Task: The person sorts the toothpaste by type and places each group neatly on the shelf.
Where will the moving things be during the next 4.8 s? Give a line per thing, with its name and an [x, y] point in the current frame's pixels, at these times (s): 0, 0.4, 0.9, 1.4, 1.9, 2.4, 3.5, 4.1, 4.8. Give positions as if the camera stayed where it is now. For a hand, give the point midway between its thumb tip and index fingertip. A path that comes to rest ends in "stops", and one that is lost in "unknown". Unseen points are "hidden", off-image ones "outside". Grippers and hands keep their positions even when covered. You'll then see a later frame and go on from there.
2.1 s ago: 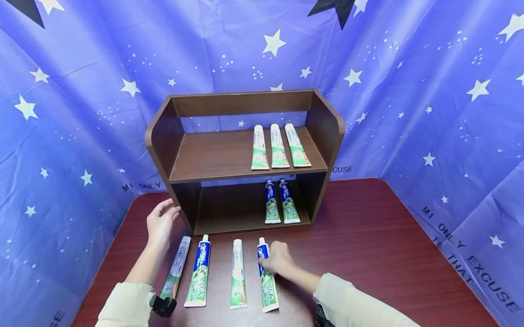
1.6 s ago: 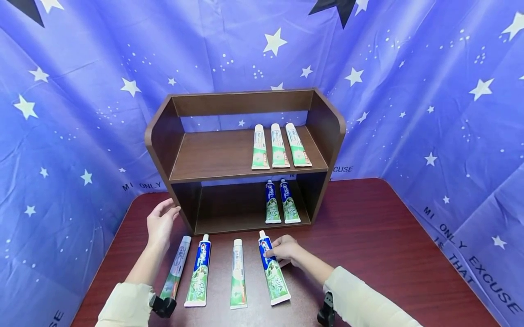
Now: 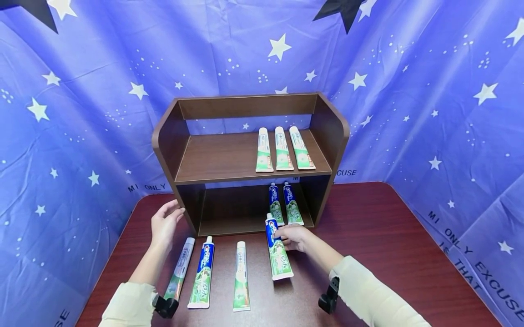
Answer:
blue and green toothpaste tube: [278, 248] [273, 239] [267, 218] [263, 207] [259, 204] stops
right hand: [277, 238] [273, 231] [269, 211] [267, 199] [264, 192] [260, 196] [261, 203] [264, 200] [275, 207]

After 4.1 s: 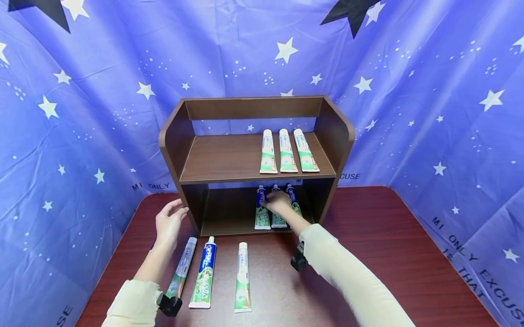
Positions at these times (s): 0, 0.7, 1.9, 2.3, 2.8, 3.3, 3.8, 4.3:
left hand: [187, 205] [186, 205] [188, 223] [198, 236] [222, 249] [238, 261] [244, 263] [247, 263]
right hand: [267, 201] [278, 209] [323, 203] [335, 200] [339, 197] [336, 196] stops

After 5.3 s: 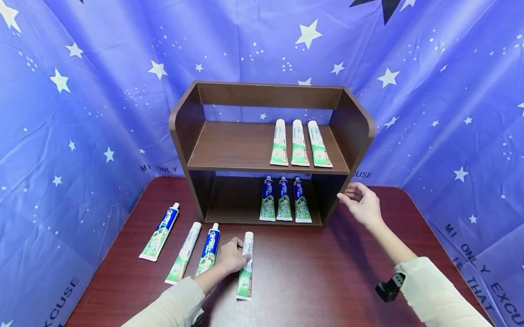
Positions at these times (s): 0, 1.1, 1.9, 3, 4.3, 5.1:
white and green toothpaste tube: [246, 266] [245, 268] [247, 270] [244, 258] [242, 226] [249, 183]
left hand: [250, 255] [253, 257] [255, 261] [253, 246] [251, 213] [256, 171]

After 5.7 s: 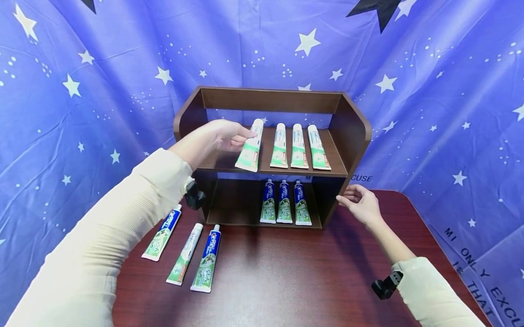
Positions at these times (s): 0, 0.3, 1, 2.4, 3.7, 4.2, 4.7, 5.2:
left hand: [259, 137] [261, 133] [255, 132] [248, 147] [219, 214] [213, 240] [212, 251] [213, 253]

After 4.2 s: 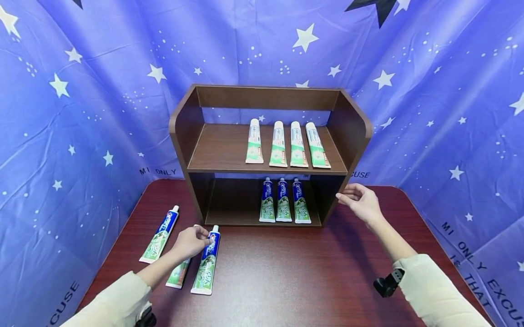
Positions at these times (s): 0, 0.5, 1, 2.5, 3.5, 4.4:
blue and green toothpaste tube: [208, 261] [208, 260] [209, 261] [211, 259] [219, 256] [238, 248]
left hand: [212, 241] [211, 253] [212, 255] [213, 254] [222, 252] [244, 242]

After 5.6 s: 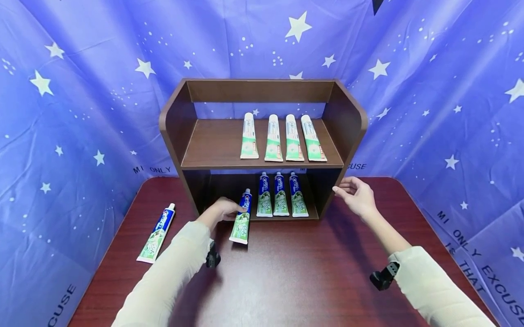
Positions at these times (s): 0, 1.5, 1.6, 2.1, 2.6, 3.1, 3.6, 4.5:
blue and green toothpaste tube: [243, 217] [246, 196] stops
left hand: [247, 212] [249, 188] [248, 188] [247, 190] [242, 199] [229, 205] [213, 212] [191, 230]

